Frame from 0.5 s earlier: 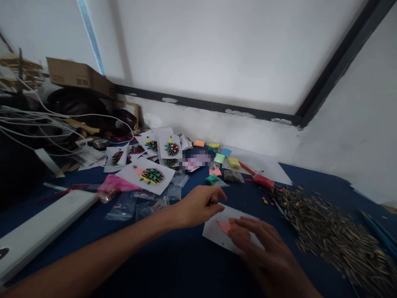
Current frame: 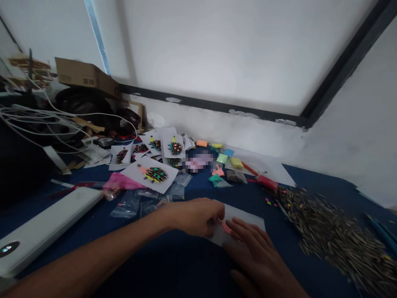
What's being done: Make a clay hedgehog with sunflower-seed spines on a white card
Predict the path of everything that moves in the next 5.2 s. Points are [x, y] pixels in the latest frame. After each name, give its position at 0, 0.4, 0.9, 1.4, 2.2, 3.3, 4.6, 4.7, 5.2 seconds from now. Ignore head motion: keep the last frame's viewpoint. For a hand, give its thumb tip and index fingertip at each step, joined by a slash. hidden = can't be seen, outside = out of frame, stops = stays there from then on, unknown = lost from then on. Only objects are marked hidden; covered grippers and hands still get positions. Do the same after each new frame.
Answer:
left hand: [208, 232]/[221, 223] [211, 235]/[231, 214] [210, 237]/[229, 205] [211, 237]/[231, 206] [222, 248]/[235, 212] [227, 247]/[238, 212] stops
right hand: [234, 264]/[225, 247] [246, 244]/[234, 230] [248, 245]/[234, 230] [243, 250]/[232, 234] [248, 243]/[236, 226] [244, 235]/[235, 224] [248, 231]/[236, 219] [250, 232]/[237, 220] [249, 238]/[235, 226]

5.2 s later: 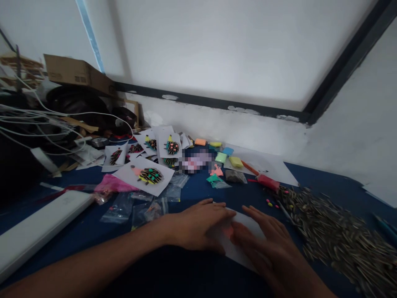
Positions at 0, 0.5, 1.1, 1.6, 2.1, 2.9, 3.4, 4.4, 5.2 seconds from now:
right hand: [249, 244]/[233, 230] [249, 244]/[233, 231] [245, 242]/[234, 225] [259, 239]/[248, 218] [251, 266]/[236, 232] [253, 263]/[246, 229] [255, 269]/[246, 228] [261, 287]/[245, 242] [257, 262]/[253, 232]

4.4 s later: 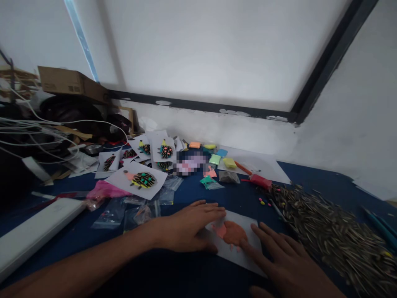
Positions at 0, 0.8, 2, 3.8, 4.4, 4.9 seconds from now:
left hand: [217, 255]/[229, 215] [215, 253]/[227, 212] [215, 254]/[226, 211] [209, 201]/[216, 200] [230, 180]/[231, 180] [235, 171]/[239, 173]
right hand: [252, 285]/[237, 241] [249, 260]/[244, 231] [245, 287]/[233, 237] [246, 234]/[233, 222] [248, 231]/[238, 219] [261, 222]/[251, 211]

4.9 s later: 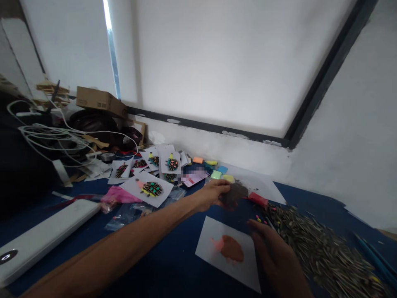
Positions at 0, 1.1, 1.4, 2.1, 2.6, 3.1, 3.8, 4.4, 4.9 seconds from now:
small plastic bag of black clay: [234, 195] [225, 227] [226, 229] [224, 228] [222, 234] [221, 232] [224, 230] [231, 202] [232, 202]
left hand: [233, 187]/[237, 189] [226, 226]/[229, 228] [230, 228]/[230, 229] [228, 223]/[231, 226] [233, 229]/[232, 233] [231, 227]/[230, 228] [232, 230]/[232, 226] [228, 205]/[230, 202] [247, 212]/[246, 227]
right hand: [255, 235]/[247, 225] [232, 224]/[231, 234] [232, 224]/[235, 239] [234, 231]/[227, 222] [234, 231]/[232, 236] [235, 230]/[231, 233] [231, 229]/[233, 240] [241, 219]/[243, 230] [242, 221]/[242, 224]

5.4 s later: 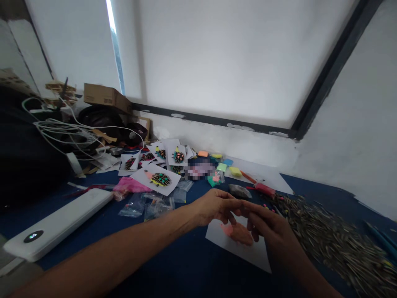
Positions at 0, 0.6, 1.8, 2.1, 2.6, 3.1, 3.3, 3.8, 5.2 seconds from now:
tiny ball of black clay: hidden hidden hidden hidden [245, 215] [241, 218] [237, 218] [231, 223] [230, 226]
left hand: [246, 203]/[241, 208] [246, 197]/[238, 210] [252, 201]/[261, 233] [255, 208]/[257, 235] [249, 212]/[244, 219] [240, 216]/[238, 220] [225, 229]/[233, 216] [221, 231]/[229, 217] [220, 231]/[229, 217]
right hand: [248, 211]/[239, 204] [249, 208]/[255, 229] [240, 218]/[241, 209] [239, 218]/[241, 207] [247, 215]/[245, 211] [243, 217]/[243, 224] [238, 221]/[235, 223] [235, 222]/[233, 227] [240, 228]/[231, 234]

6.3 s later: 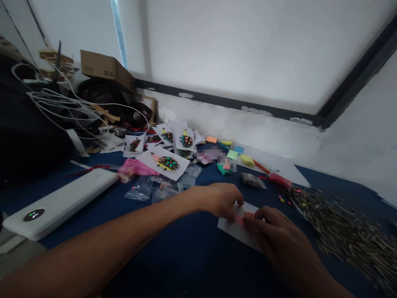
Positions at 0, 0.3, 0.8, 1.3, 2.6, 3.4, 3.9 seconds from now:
small plastic bag of green clay: [223, 169] [223, 169] [223, 169] [226, 169] [252, 196] [251, 194] [253, 201]
left hand: [234, 221]/[241, 209] [233, 222]/[241, 208] [233, 216]/[243, 208] [232, 182]/[227, 185] [261, 199]/[257, 201] [260, 199]/[256, 189] [261, 199]/[258, 196]
right hand: [254, 223]/[245, 228] [256, 223]/[245, 224] [270, 211]/[256, 201] [271, 208]/[261, 204] [273, 201]/[276, 224] [267, 205]/[267, 220] [272, 204]/[268, 219]

